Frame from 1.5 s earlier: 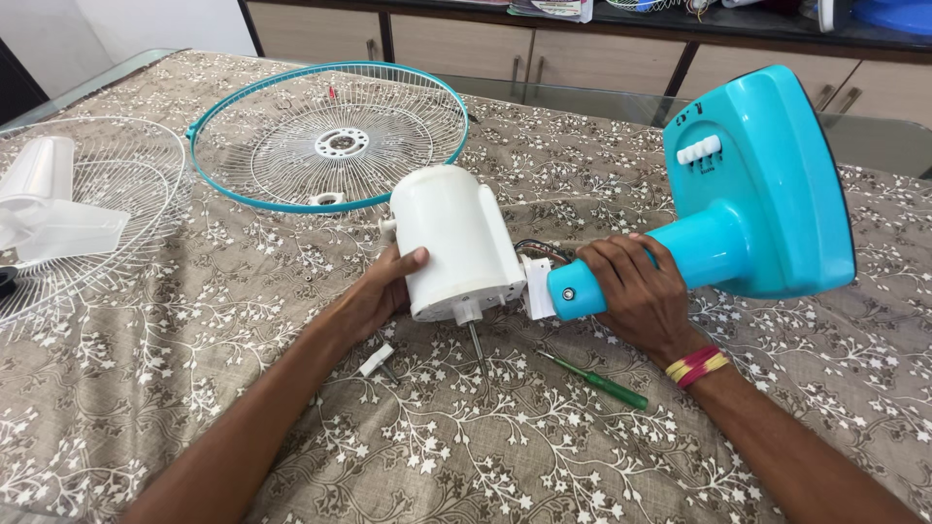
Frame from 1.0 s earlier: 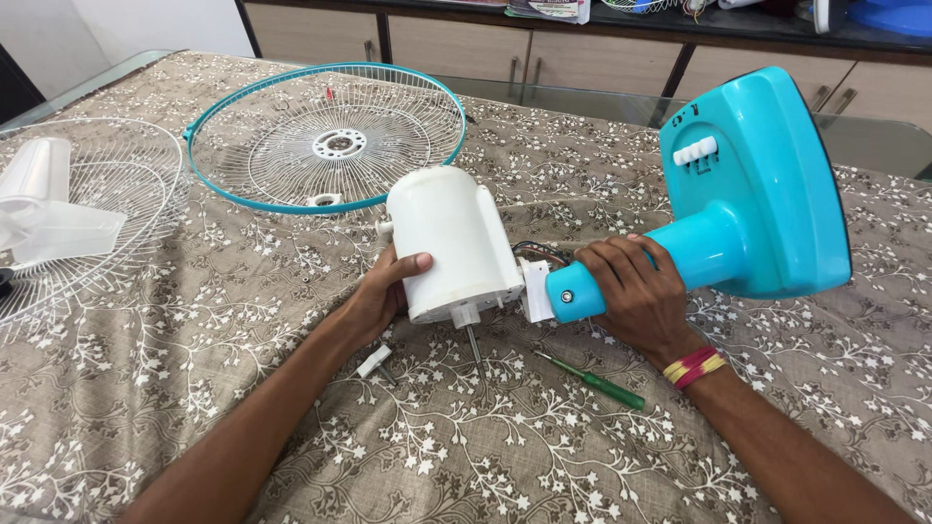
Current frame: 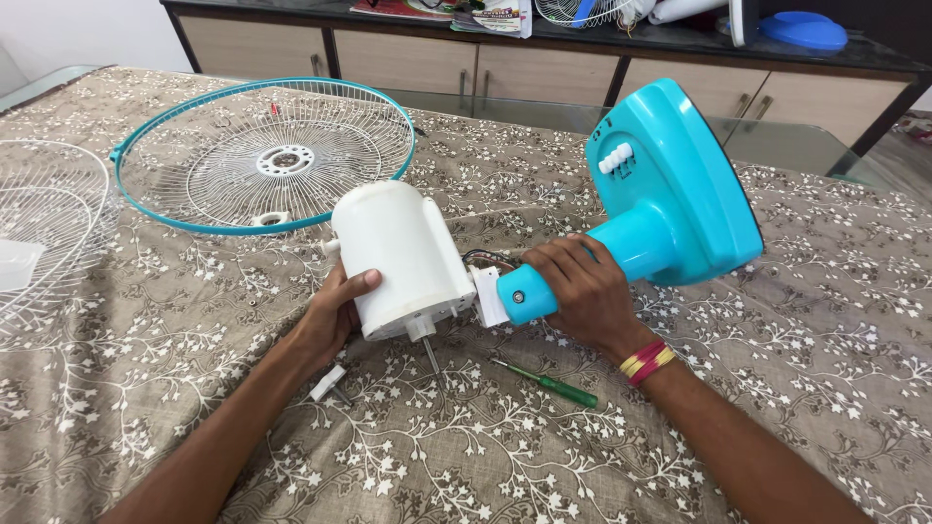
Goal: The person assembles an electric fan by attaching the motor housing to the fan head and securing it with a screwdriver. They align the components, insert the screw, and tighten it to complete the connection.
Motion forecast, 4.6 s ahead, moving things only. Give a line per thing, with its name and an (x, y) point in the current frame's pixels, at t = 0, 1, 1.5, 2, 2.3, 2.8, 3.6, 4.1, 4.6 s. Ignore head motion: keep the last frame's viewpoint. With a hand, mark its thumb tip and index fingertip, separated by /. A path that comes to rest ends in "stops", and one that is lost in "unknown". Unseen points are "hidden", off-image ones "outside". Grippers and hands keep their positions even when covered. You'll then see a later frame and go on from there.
teal fan stand with motor: (633, 245) (627, 235) (626, 236) (627, 234) (638, 239) (636, 243) (718, 227) (738, 209) (723, 190)
white cylindrical motor housing: (399, 255) (398, 254) (397, 256) (401, 257) (404, 257) (404, 258) (413, 278) (433, 298) (438, 279)
left hand: (375, 283)/(359, 254) (372, 269)/(366, 261) (372, 265)/(371, 268) (371, 268)/(364, 262) (378, 282)/(372, 256) (370, 270)/(366, 254) (344, 243)/(410, 285) (332, 247)/(373, 330) (411, 285)/(377, 260)
right hand: (544, 294)/(528, 256) (546, 295)/(521, 252) (543, 293)/(527, 248) (549, 296)/(529, 250) (536, 294)/(539, 255) (547, 287)/(542, 256) (555, 282)/(558, 222) (560, 265)/(580, 208) (559, 230)/(568, 170)

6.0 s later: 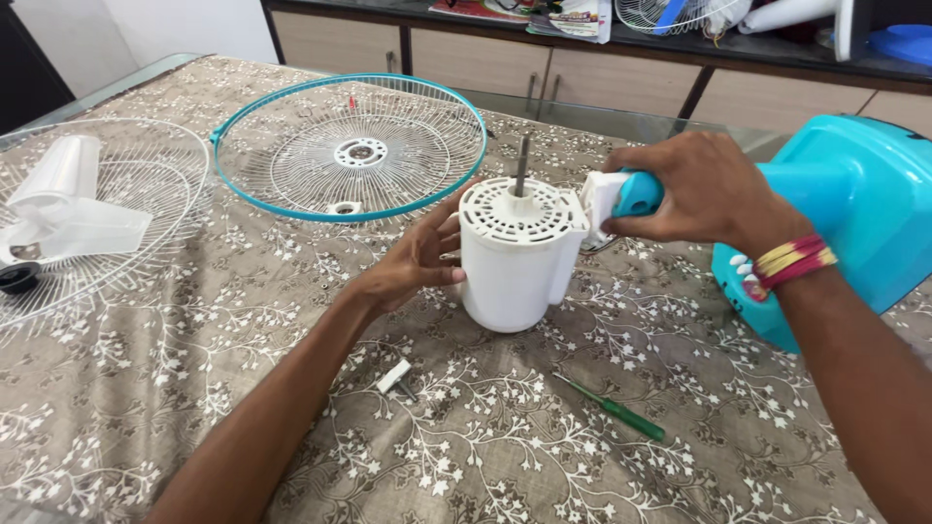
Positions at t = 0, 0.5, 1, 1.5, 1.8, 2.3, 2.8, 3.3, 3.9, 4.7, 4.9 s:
teal fan stand with motor: (808, 201) (808, 198) (801, 206) (748, 256) (746, 263) (746, 268) (743, 272) stops
white cylindrical motor housing: (514, 279) (515, 281) (507, 295) (509, 265) (512, 270) (513, 271) (498, 260) (507, 266) (516, 275) (506, 291) (506, 289)
left hand: (464, 287)/(471, 184) (455, 286)/(479, 223) (514, 320)/(479, 196) (526, 349)/(523, 256) (521, 337)/(527, 257) (518, 332)/(529, 257) (516, 319)/(520, 259) (490, 318)/(535, 262) (501, 325)/(521, 265) (449, 317)/(480, 226) (461, 318)/(486, 221)
right hand: (607, 228)/(609, 171) (614, 231)/(615, 172) (606, 244)/(611, 202) (608, 332)/(595, 244) (583, 320)/(579, 273) (583, 318)/(559, 276) (518, 345)/(522, 292) (530, 355)/(515, 321) (525, 360)/(522, 345) (552, 372)/(544, 346) (549, 367)/(541, 343)

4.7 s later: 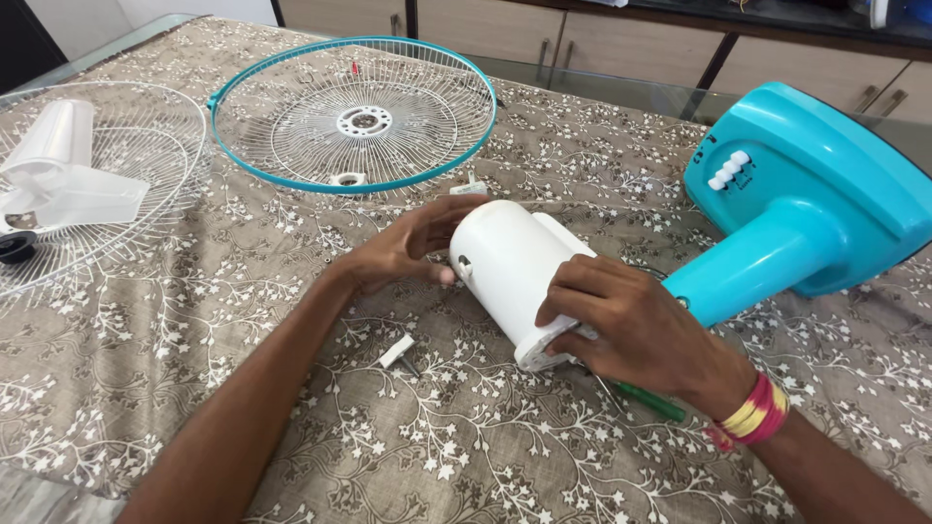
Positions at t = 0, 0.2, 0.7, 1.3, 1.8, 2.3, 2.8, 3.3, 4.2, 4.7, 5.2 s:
teal fan stand with motor: (772, 253) (771, 255) (761, 252) (772, 259) (774, 257) (772, 253) (758, 256) (750, 253) (785, 243) (768, 248) (771, 247)
white cylindrical motor housing: (515, 266) (515, 264) (510, 266) (410, 218) (458, 227) (510, 261) (506, 270) stops
left hand: (456, 290)/(490, 198) (468, 292)/(497, 193) (461, 268)/(483, 199) (359, 174)/(372, 172) (413, 203)/(417, 157) (456, 245)/(483, 192) (489, 246)/(484, 206) (484, 233)/(476, 204) (483, 233)/(473, 215) (481, 229)/(471, 219) (478, 226)/(469, 224)
right hand: (560, 350)/(553, 323) (558, 344)/(550, 319) (565, 344)/(564, 308) (553, 352)/(547, 320) (550, 346)/(544, 317) (550, 339)/(545, 310) (541, 346)/(533, 296) (710, 216)/(693, 201) (603, 299)/(583, 273) (626, 382)/(573, 250) (586, 325)/(565, 284)

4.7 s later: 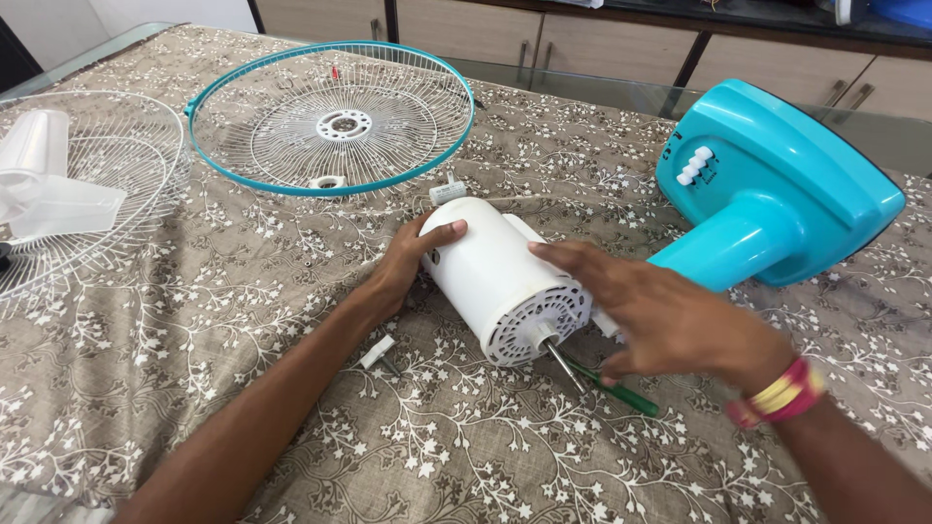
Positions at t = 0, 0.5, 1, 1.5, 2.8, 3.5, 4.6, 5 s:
teal fan stand with motor: (735, 242) (734, 241) (746, 181) (694, 83) (706, 103) (713, 114) (685, 105) (682, 99)
white cylindrical motor housing: (491, 269) (488, 269) (477, 254) (508, 273) (490, 253) (477, 244) (472, 234) (470, 230)
left hand: (456, 230)/(448, 221) (453, 227)/(447, 225) (430, 201)/(445, 214) (454, 212)/(441, 248) (522, 272)/(426, 154) (503, 252)/(432, 133) (492, 231)/(422, 131) (490, 222)/(420, 135)
right hand: (600, 378)/(544, 249) (560, 323)/(536, 283) (567, 297)/(522, 207) (589, 225)/(501, 158) (582, 219)/(516, 140) (564, 198)/(571, 147) (552, 199)/(556, 194) (546, 176)/(550, 165)

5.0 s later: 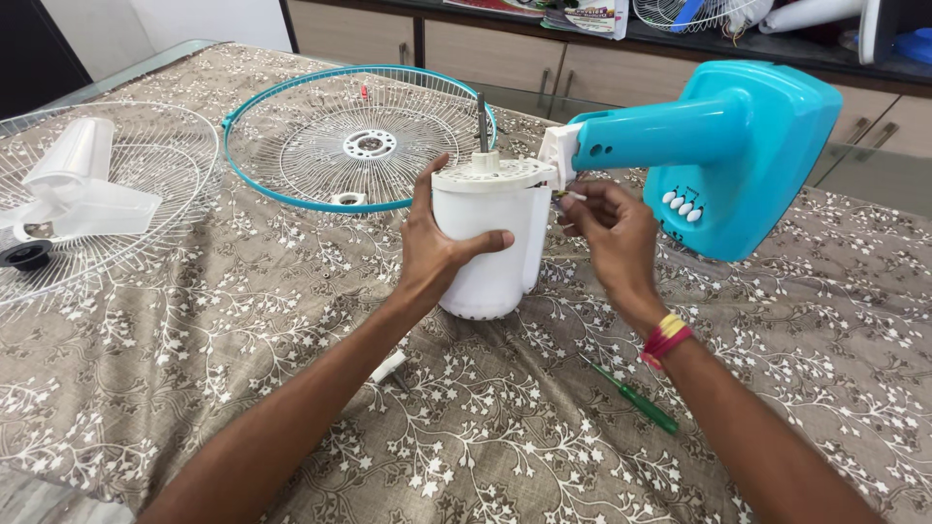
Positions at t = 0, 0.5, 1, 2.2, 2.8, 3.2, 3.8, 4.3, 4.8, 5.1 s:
teal fan stand with motor: (696, 134) (699, 139) (700, 135) (688, 133) (672, 119) (677, 133) (691, 138) (692, 140) (701, 148) (704, 150)
left hand: (507, 243)/(444, 157) (510, 248)/(444, 154) (509, 249)/(445, 163) (502, 245)/(439, 167) (500, 238)/(433, 165) (507, 209)/(426, 142) (526, 196)/(523, 176) (533, 172)/(516, 172) (527, 171)/(508, 171) (525, 165)/(504, 174)
right hand: (563, 200)/(566, 190) (554, 241)/(555, 233) (578, 204)/(573, 172) (564, 185)/(555, 164) (559, 166)/(548, 151) (546, 183)/(548, 151) (560, 203)/(543, 156) (556, 199)/(552, 165) (554, 200)/(549, 206) (559, 198)/(541, 208)

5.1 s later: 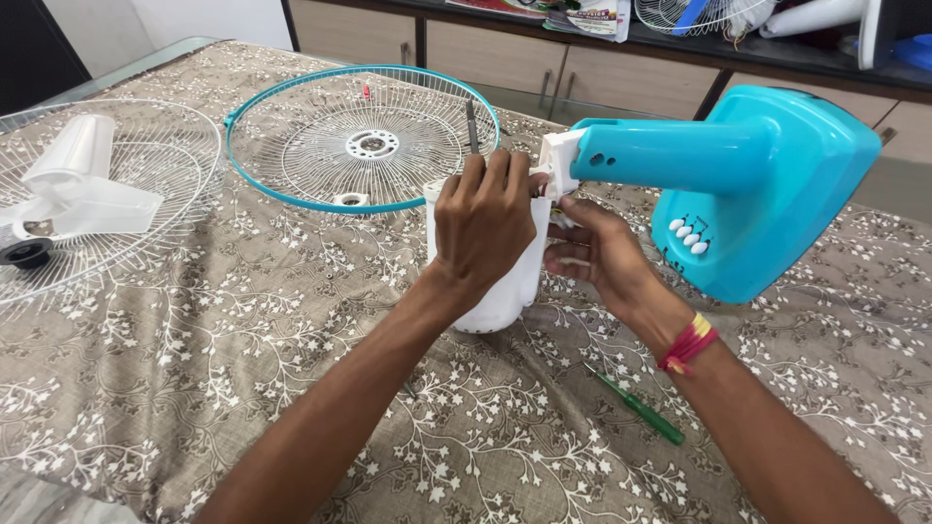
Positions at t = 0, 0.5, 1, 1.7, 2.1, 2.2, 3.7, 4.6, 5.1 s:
teal fan stand with motor: (721, 157) (717, 158) (723, 161) (756, 179) (766, 194) (769, 194) (779, 212) (771, 228) (757, 225)
white cylindrical motor housing: (489, 266) (491, 268) (490, 270) (506, 268) (497, 286) (495, 285) (479, 299) (468, 292) (462, 296)
left hand: (539, 171)/(518, 180) (540, 173)/(517, 182) (542, 183)/(528, 184) (545, 255)/(531, 207) (530, 280)/(443, 167) (518, 284)/(447, 171) (493, 289)/(448, 181) (482, 299)/(427, 175) (409, 332)/(431, 256)
right hand: (572, 205)/(553, 215) (548, 234)/(540, 231) (571, 245)/(560, 237) (546, 263)/(544, 197) (551, 278)/(537, 224) (550, 285)/(540, 227) (624, 235)/(545, 173) (579, 262)/(511, 195) (524, 281)/(490, 220)

